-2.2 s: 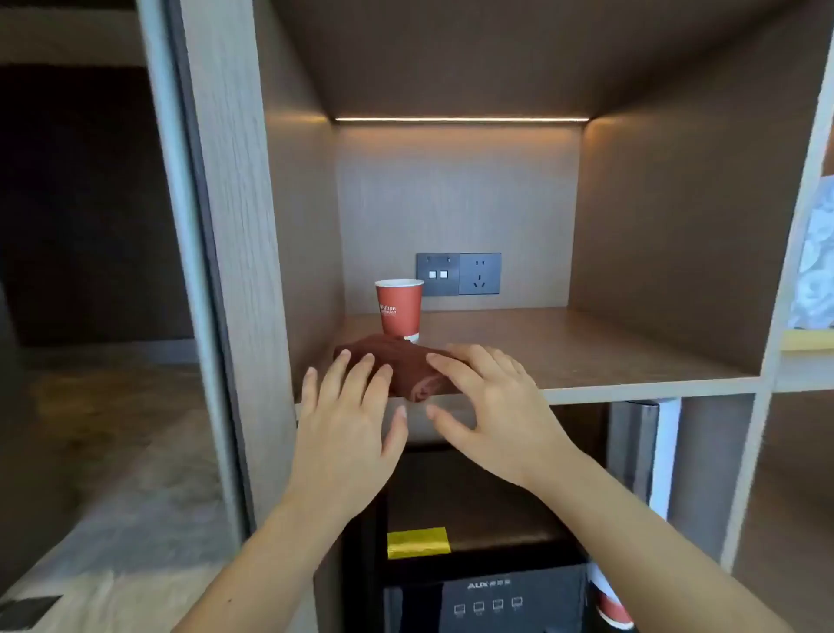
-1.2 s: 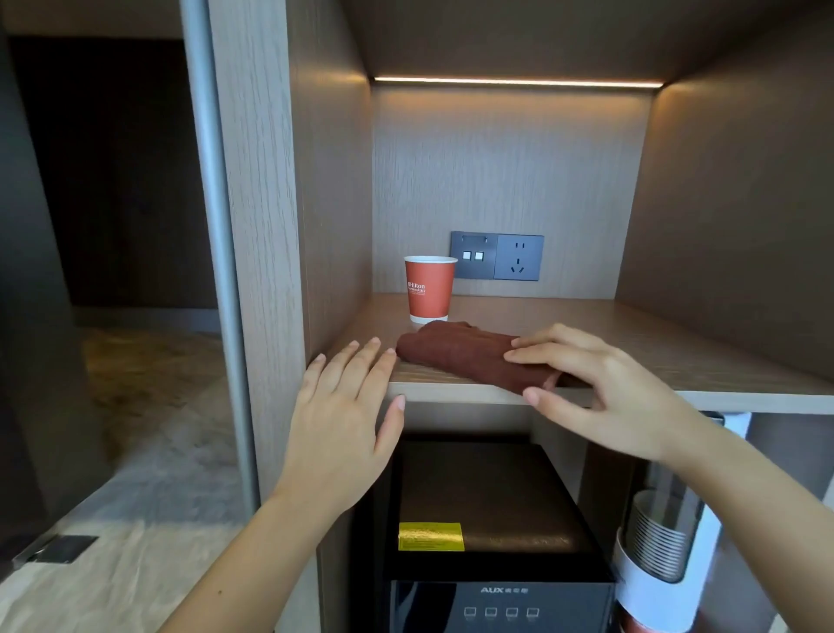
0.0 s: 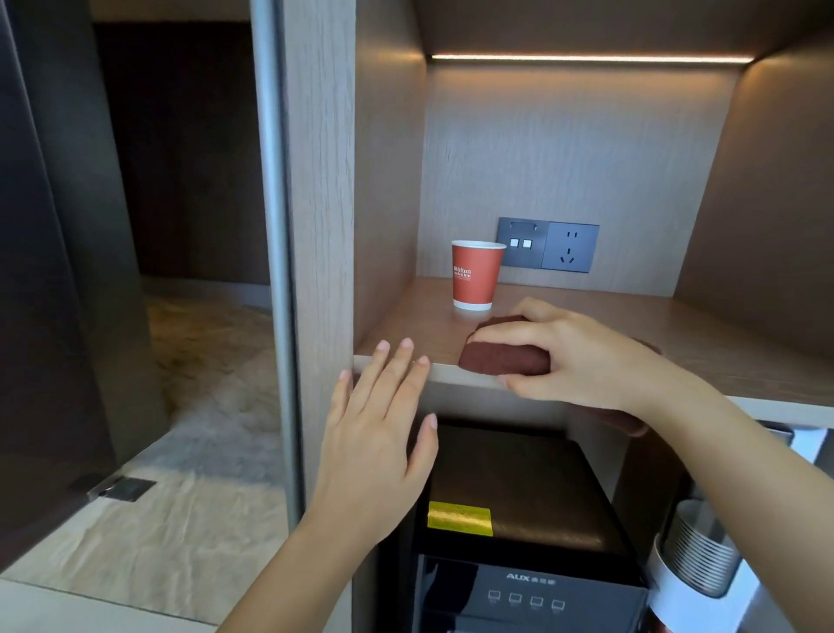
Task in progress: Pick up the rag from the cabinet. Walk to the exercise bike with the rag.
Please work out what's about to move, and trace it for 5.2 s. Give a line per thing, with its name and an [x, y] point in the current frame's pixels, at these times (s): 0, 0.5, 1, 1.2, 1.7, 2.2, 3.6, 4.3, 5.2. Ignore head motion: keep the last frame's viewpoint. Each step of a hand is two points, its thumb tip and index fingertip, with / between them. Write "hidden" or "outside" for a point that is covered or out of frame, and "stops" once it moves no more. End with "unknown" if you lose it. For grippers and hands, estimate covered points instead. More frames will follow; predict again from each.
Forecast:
dark brown folded rag: [547, 365] [384, 437] hidden hidden hidden hidden hidden hidden hidden
left hand: [430, 409]/[424, 359] [227, 520]/[233, 439] unknown
right hand: [493, 377]/[459, 336] [319, 433]/[270, 372] unknown

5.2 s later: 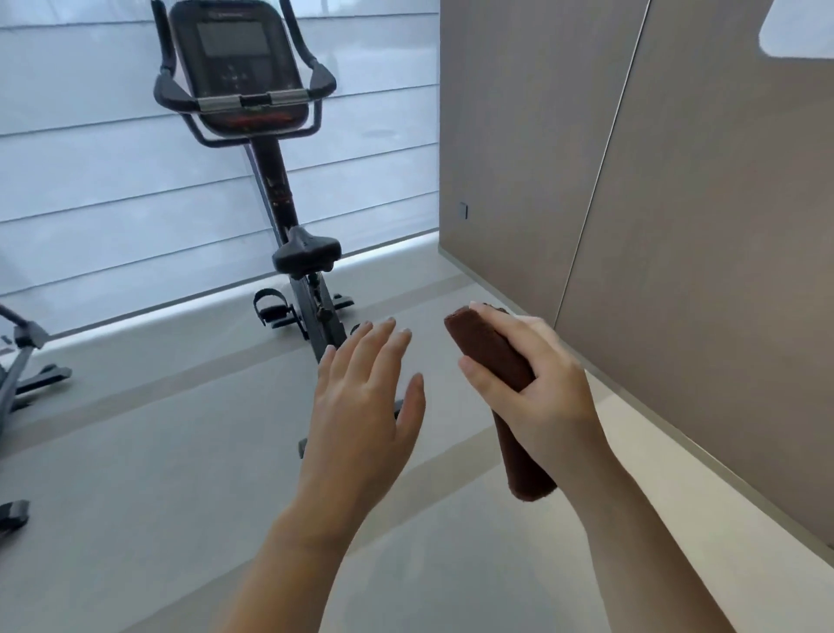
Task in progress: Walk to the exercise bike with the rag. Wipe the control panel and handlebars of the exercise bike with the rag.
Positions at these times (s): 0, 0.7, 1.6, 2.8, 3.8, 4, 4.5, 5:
dark brown folded rag: [508, 394] [485, 211] [490, 122] [365, 82] [315, 48] [306, 37] [310, 46] [319, 56]
left hand: [414, 380]/[403, 333] [438, 222]/[433, 207] [470, 127]/[466, 120] [344, 71]/[334, 68] [316, 54]/[303, 44] [316, 51]/[301, 45] [314, 50]/[295, 46] [311, 59]/[296, 50]
right hand: [462, 361]/[471, 307] [465, 202]/[468, 179] [476, 117]/[477, 104] [353, 79]/[351, 69] [309, 41]/[303, 33] [299, 28]/[295, 19] [303, 40]/[300, 31] [309, 50]/[304, 41]

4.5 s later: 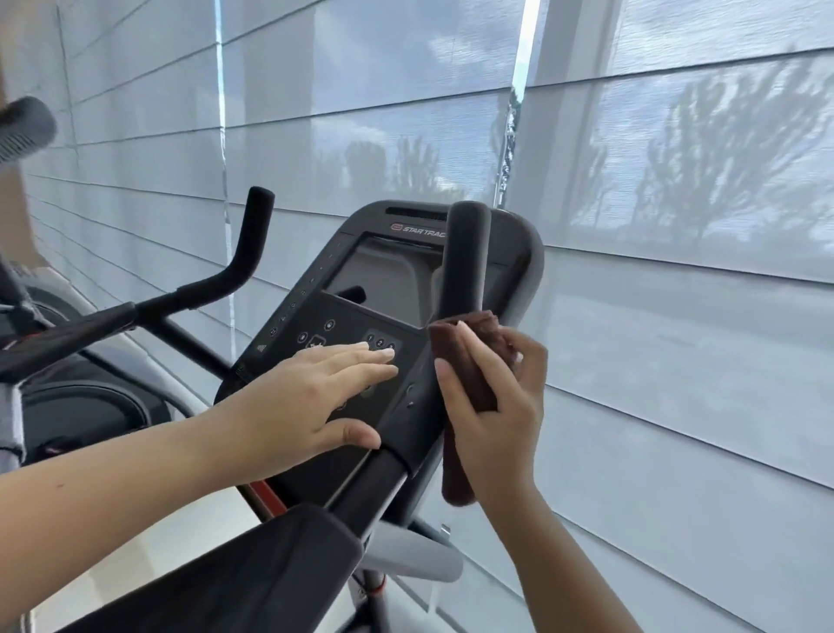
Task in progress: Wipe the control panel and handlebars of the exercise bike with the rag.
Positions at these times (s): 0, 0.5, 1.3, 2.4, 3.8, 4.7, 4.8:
dark brown folded rag: [467, 389] [453, 452] [424, 421] [417, 421] [275, 587] outside [253, 590]
left hand: [386, 439]/[407, 362] [362, 459]/[390, 381] outside/[210, 534] outside/[203, 555] outside/[158, 593] outside/[117, 632] outside/[117, 629]
right hand: [439, 359]/[457, 322] [415, 411]/[428, 366] [381, 395]/[381, 365] [394, 394]/[389, 353] [261, 492]/[239, 456] [170, 611]/[212, 515] [223, 528]/[254, 446]

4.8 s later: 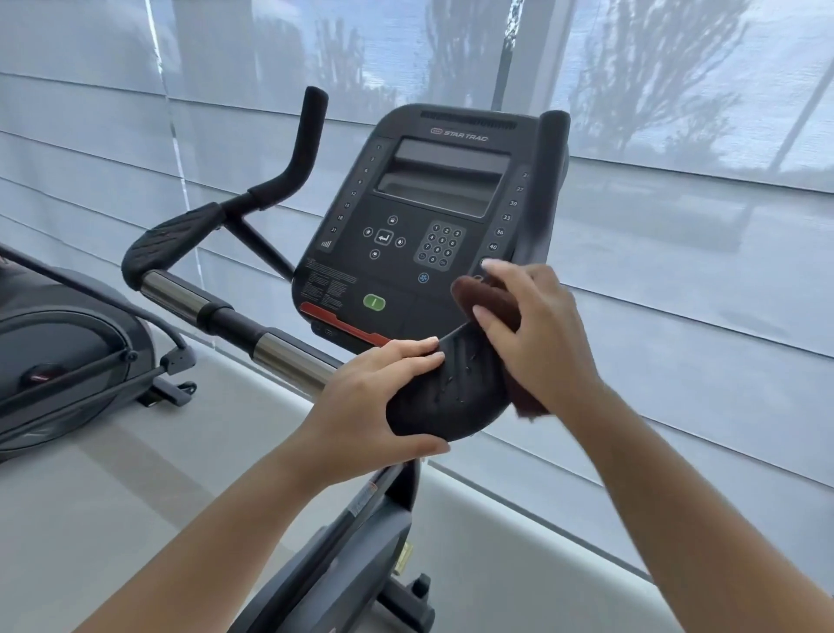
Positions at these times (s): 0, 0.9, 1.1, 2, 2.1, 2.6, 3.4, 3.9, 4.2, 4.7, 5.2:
dark brown folded rag: [502, 333] [453, 416] [492, 325] [508, 317] [496, 322] [476, 367] [427, 388] [402, 442] [409, 424] [509, 338] [526, 350]
left hand: [457, 444]/[450, 350] [399, 440]/[395, 378] [398, 440]/[394, 375] [402, 442]/[394, 378] [400, 442]/[395, 380] [402, 439]/[393, 377] [374, 442]/[366, 379] [361, 447]/[367, 378] [373, 443]/[365, 379] [381, 428]/[364, 380] [383, 423]/[365, 379]
right hand: [479, 307]/[481, 267] [426, 387]/[431, 356] [470, 289]/[474, 267] [478, 293]/[477, 263] [462, 310]/[465, 283] [447, 338]/[449, 308] [400, 354]/[408, 327] [370, 411]/[378, 371] [380, 402]/[384, 364] [478, 313]/[480, 288] [509, 311]/[522, 284]

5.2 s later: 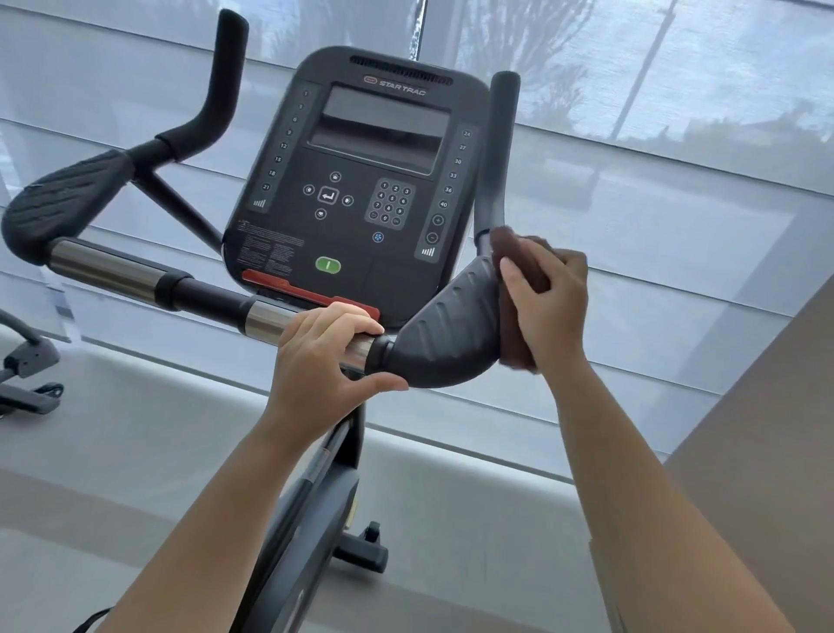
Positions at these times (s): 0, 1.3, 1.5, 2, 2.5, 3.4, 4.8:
dark brown folded rag: [519, 295] [445, 355] [491, 311] [446, 381] [364, 337] [279, 330] [91, 262]
left hand: [413, 373]/[375, 337] [355, 365]/[385, 324] [382, 361]/[379, 326] [396, 380]/[375, 336] [299, 353]/[295, 308] [138, 336]/[138, 307] [46, 298]/[28, 249]
right hand: [503, 262]/[511, 237] [427, 324]/[452, 313] [477, 271]/[496, 248] [421, 353]/[425, 318] [317, 299]/[350, 286] [252, 361]/[257, 269] [27, 269]/[62, 220]

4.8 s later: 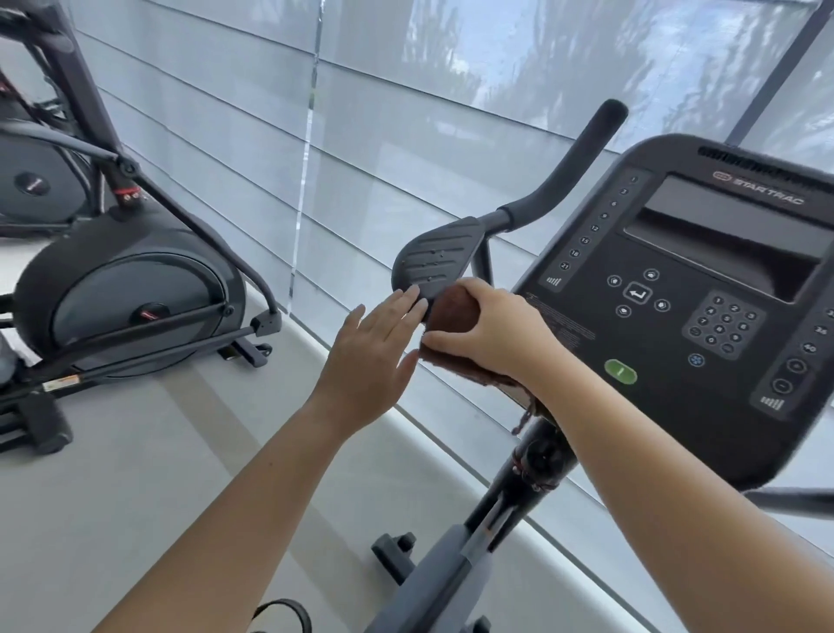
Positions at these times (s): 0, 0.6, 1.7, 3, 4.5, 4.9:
dark brown folded rag: [463, 333] [454, 333] [571, 429] [761, 570] hidden hidden
left hand: [412, 352]/[417, 306] [407, 340]/[418, 304] [520, 389]/[524, 339] [673, 492]/[666, 445] unknown
right hand: [423, 331]/[445, 284] [418, 333]/[447, 281] [535, 434]/[556, 352] [706, 522]/[726, 441] unknown

